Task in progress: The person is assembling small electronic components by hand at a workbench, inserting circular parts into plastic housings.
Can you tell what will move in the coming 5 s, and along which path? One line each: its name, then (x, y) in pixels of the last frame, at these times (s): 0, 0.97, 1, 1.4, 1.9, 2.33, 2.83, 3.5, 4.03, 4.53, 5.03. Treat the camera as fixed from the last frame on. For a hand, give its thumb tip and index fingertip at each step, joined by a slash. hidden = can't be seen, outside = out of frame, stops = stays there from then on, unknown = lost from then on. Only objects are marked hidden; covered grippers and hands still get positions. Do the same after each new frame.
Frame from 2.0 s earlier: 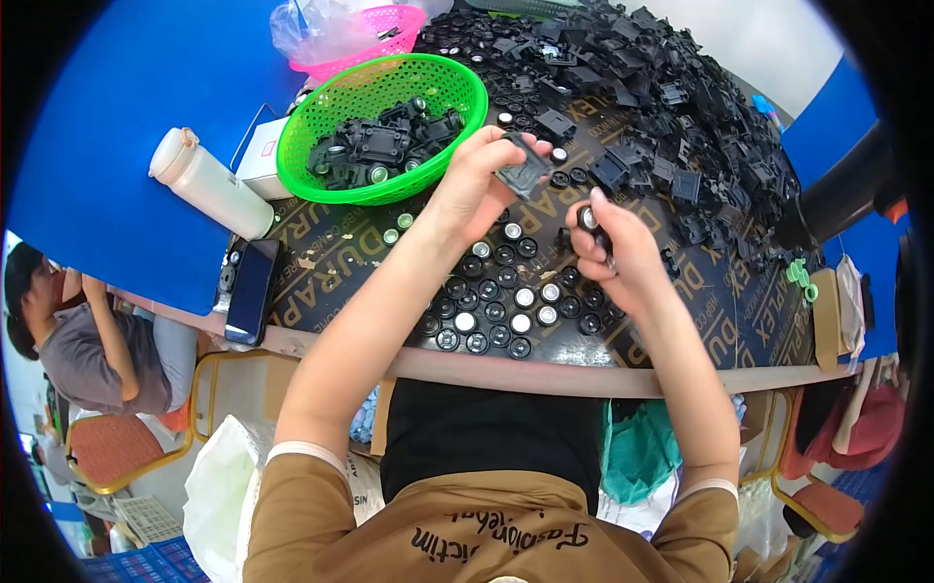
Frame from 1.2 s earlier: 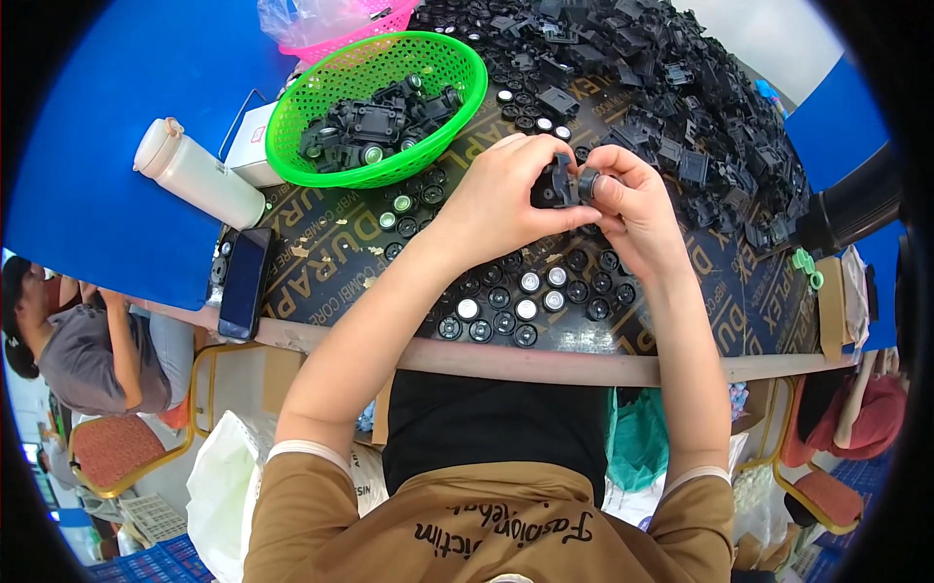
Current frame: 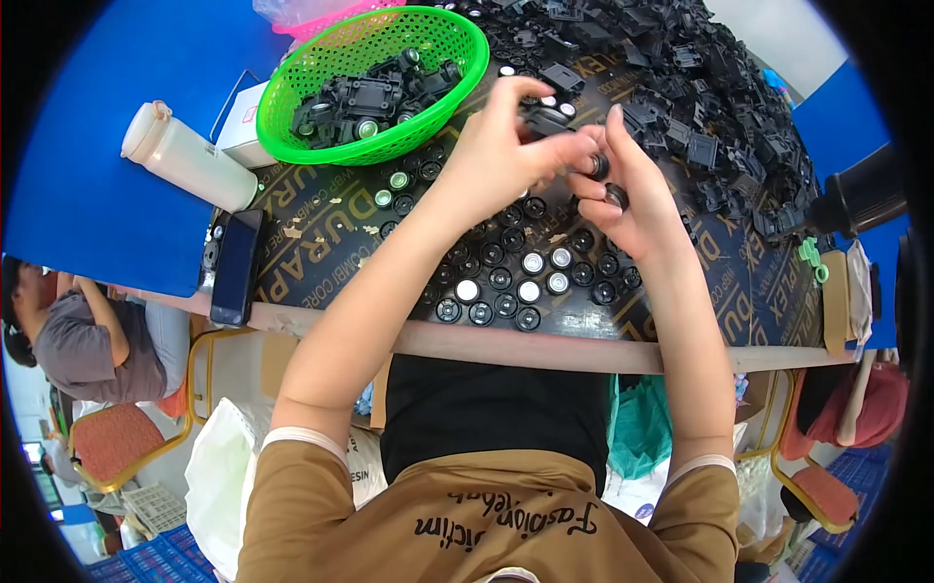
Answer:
black plastic toy car chassis: (543, 125) (537, 152) (536, 151) (536, 148) hidden hidden hidden hidden hidden hidden hidden
black plastic toy car chassis: hidden hidden hidden hidden (634, 191) (641, 215) (588, 144) (568, 151) (605, 143) (575, 154) (573, 177)
black plastic toy car chassis: hidden hidden hidden hidden (644, 241) (644, 241) (557, 147) (528, 185) (500, 126) (537, 157) (542, 189)
axle with two black wheels: (607, 179) (539, 157) (538, 157) (542, 156) hidden hidden hidden hidden hidden hidden hidden
axle with two black wheels: hidden hidden hidden hidden hidden (727, 179) (667, 140) (595, 160) (625, 159) (604, 149) (587, 182)
left hand: (580, 136)/(553, 98) (514, 107)/(551, 123) (514, 109)/(551, 122) (504, 109)/(523, 114) outside (619, 199)/(657, 187) (572, 175)/(571, 131) (553, 159)/(564, 151) (554, 151)/(542, 115) (580, 197)/(569, 128) (560, 203)/(577, 150)
right hand: (602, 120)/(589, 142) (545, 185)/(550, 159) (545, 183)/(550, 156) (541, 176)/(546, 130) (724, 102)/(669, 116) (762, 146)/(732, 140) (657, 138)/(658, 117) (589, 169)/(583, 140) (627, 139)/(616, 138) (603, 147)/(596, 132) (591, 182)/(580, 155)

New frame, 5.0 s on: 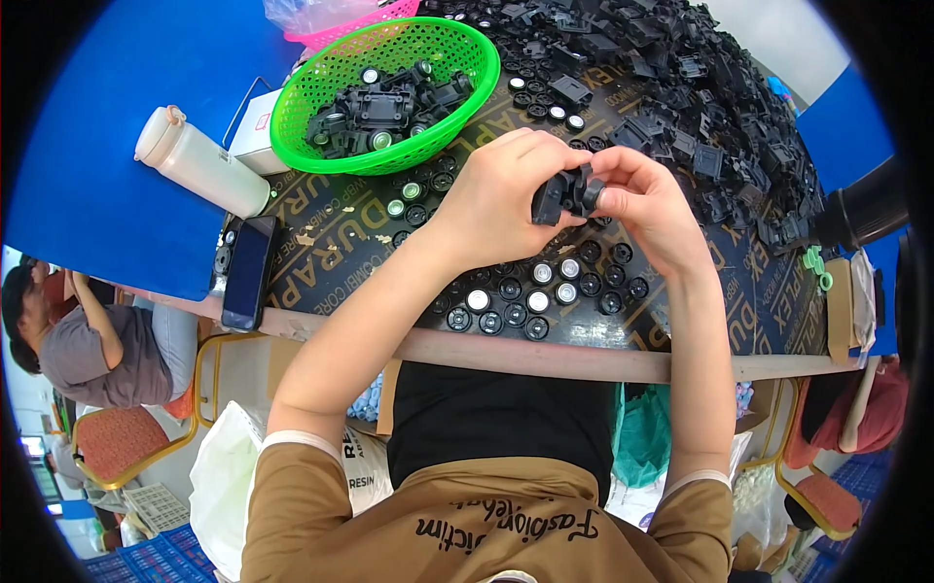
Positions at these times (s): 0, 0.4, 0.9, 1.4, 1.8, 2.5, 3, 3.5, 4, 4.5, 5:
black plastic toy car chassis: (578, 189) (563, 198) (524, 142) (540, 151) (540, 157) (436, 122) (379, 109) stops
black plastic toy car chassis: (549, 201) (545, 207) (490, 162) (515, 188) (499, 153) (372, 74) (534, 168) (533, 167) (544, 187) (553, 200) (560, 184)
axle with two black wheels: (593, 194) (575, 196) (550, 195) (523, 193) (530, 192) hidden hidden hidden hidden hidden hidden
axle with two black wheels: hidden hidden (599, 215) (554, 186) (556, 180) hidden hidden hidden hidden hidden hidden
axle with two black wheels: hidden hidden hidden hidden hidden hidden hidden (592, 208) (576, 189) (579, 195) (576, 178)
left hand: (566, 214)/(582, 163) (560, 210)/(580, 160) (501, 97)/(531, 112) (519, 107)/(537, 123) (531, 117)/(535, 128) (407, 76)/(368, 28) (573, 191)/(535, 154) (564, 188)/(532, 153) (551, 199)/(538, 170) (555, 204)/(544, 181) (575, 210)/(558, 166)
right hand: (596, 193)/(586, 167) (582, 186)/(559, 177) (605, 213)/(599, 191) (559, 189)/(559, 175) (560, 184)/(555, 126) (605, 187)/(599, 176) (593, 193)/(587, 190) (575, 211)/(568, 197) (575, 191)/(565, 163) (568, 205)/(568, 168) (574, 176)/(578, 156)

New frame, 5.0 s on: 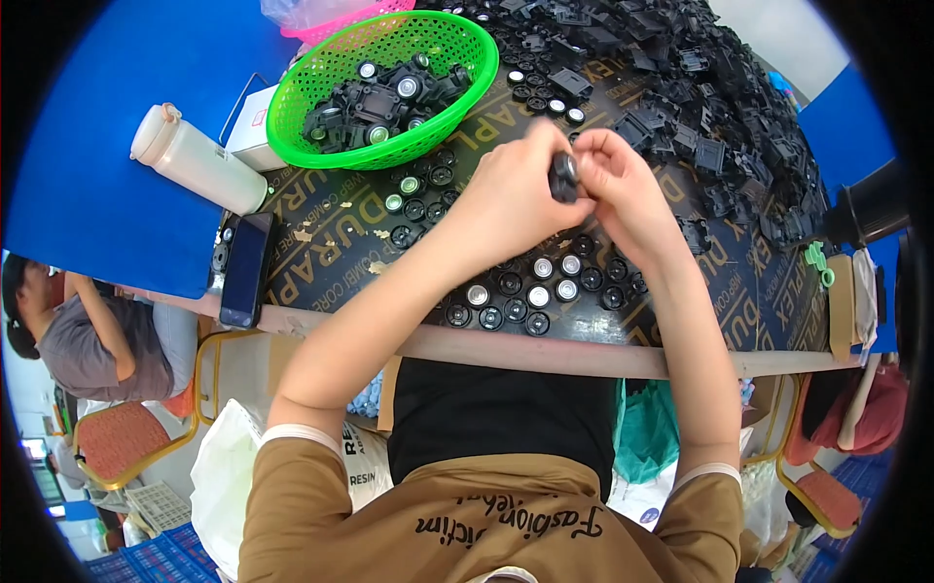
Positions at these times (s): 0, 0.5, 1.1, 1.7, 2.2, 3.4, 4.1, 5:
black plastic toy car chassis: (562, 178) (522, 146) (536, 156) (533, 158) (536, 163) hidden hidden hidden
black plastic toy car chassis: (695, 235) (695, 235) (695, 235) (695, 235) (695, 235) (583, 183) (559, 157) (564, 197)
axle with two black wheels: (578, 172) (590, 166) (554, 189) (540, 198) (549, 189) hidden hidden hidden
axle with two black wheels: hidden hidden hidden hidden hidden (637, 283) (627, 238) (589, 193)
left hand: (576, 205)/(559, 160) (500, 103)/(540, 115) (508, 118)/(551, 131) (496, 114)/(539, 126) (495, 122)/(534, 122) (578, 207)/(581, 154) (573, 188)/(565, 151) (583, 226)/(570, 177)
right hand: (576, 170)/(580, 149) (586, 168)/(581, 139) (555, 203)/(552, 179) (550, 209)/(544, 188) (553, 199)/(557, 156) (620, 199)/(613, 161) (638, 239)/(625, 221) (587, 195)/(590, 177)

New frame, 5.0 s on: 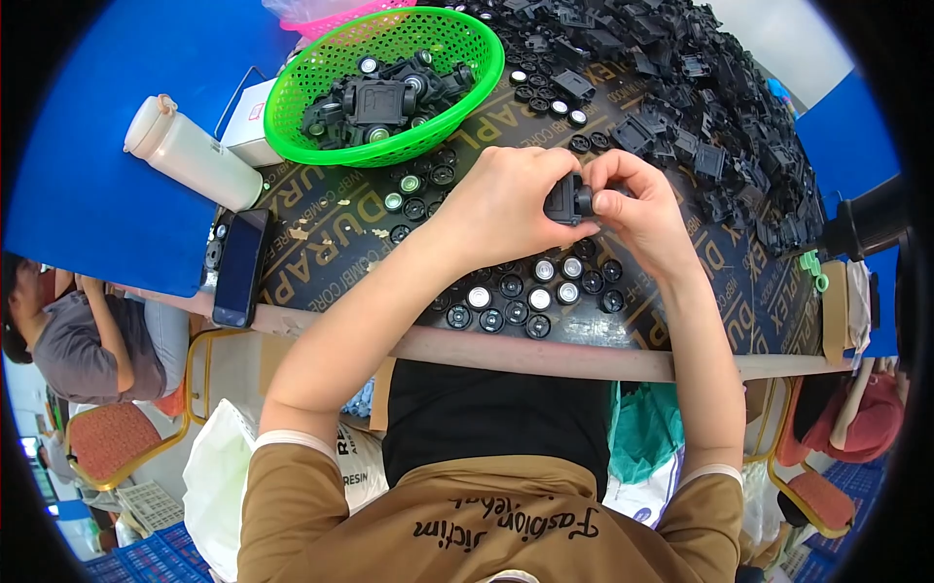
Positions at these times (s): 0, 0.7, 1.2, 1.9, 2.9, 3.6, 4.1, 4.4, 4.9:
black plastic toy car chassis: (565, 198) (568, 203) (574, 183) (548, 139) (569, 159) hidden hidden hidden hidden
black plastic toy car chassis: (632, 137) (632, 137) (632, 137) (632, 137) (632, 137) (626, 136) (624, 142) (663, 154) (537, 108)
black plastic toy car chassis: hidden hidden hidden hidden hidden hidden hidden (670, 119) (618, 204)
axle with two black wheels: (595, 197) (592, 201) (594, 179) (625, 160) (581, 186) hidden hidden hidden hidden
left hand: (585, 228)/(573, 179) (587, 231)/(573, 186) (604, 221)/(585, 170) (524, 94)/(552, 111) (525, 101)/(560, 114) (463, 91)/(424, 57) (379, 17)/(369, 15) (515, 28)/(511, 20) (541, 87)/(560, 80)
right hand: (591, 197)/(593, 180) (588, 196)/(583, 176) (596, 170)/(599, 168) (625, 153)/(608, 137) (581, 197)/(581, 167) (620, 151)/(638, 114) (629, 152)/(633, 121) (671, 125)/(668, 127) (617, 194)/(600, 135)

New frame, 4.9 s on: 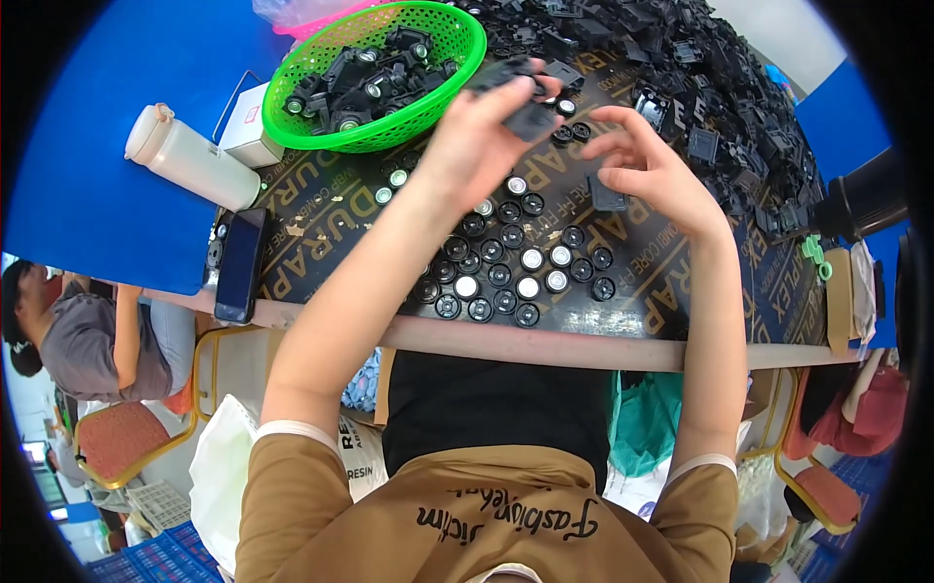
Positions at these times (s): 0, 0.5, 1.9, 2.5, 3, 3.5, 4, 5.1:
black plastic toy car chassis: (518, 99) (504, 107) (560, 139) (508, 104) (555, 149) (565, 189) (542, 149) (524, 144)
black plastic toy car chassis: (607, 192) (572, 195) hidden (633, 247) (633, 247) (633, 247) (633, 247) hidden
axle with two black wheels: (572, 134) (572, 134) hidden (566, 142) (597, 145) (583, 186) (611, 151) (540, 168)
left hand: (521, 79)/(542, 71) (478, 62)/(532, 72) (520, 77)/(535, 66) (548, 133)/(536, 104) (595, 206)/(575, 132) (589, 224)/(578, 166) (568, 111)/(576, 104) (491, 99)/(532, 114)
right hand: (605, 182)/(587, 124) (588, 247)/(579, 227) (581, 148)/(579, 132) (572, 151)/(560, 129) (601, 145)/(590, 117) (577, 179)/(566, 168) (625, 133)/(605, 122) (548, 182)/(551, 145)

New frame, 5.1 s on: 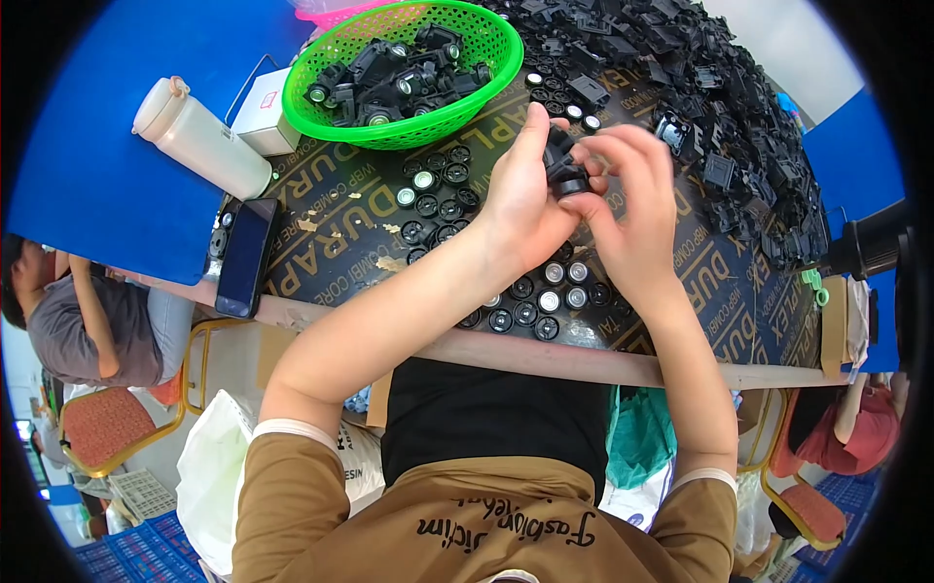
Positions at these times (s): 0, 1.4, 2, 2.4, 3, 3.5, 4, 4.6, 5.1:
black plastic toy car chassis: hidden (631, 132) (514, 122) (531, 118) (550, 141) (568, 166) (570, 191) (537, 152) (545, 155)
axle with two black wheels: hidden hidden (550, 207) (549, 208) (625, 142) (592, 170) (582, 189) (596, 157) (553, 180)
left hand: (526, 108)/(564, 127) (653, 169)/(624, 150) (516, 77)/(532, 79) (565, 145)/(559, 104) (577, 166)/(568, 124) (583, 198)/(586, 140) (580, 204)/(591, 162) (525, 111)/(553, 127) (527, 116)/(560, 125)
right hand: (577, 196)/(586, 161) (643, 142)/(626, 118) (579, 184)/(570, 165) (561, 223)/(546, 202) (630, 132)/(614, 130) (597, 165)/(591, 150) (581, 178)/(573, 183) (593, 155)/(574, 142) (552, 190)/(560, 147)

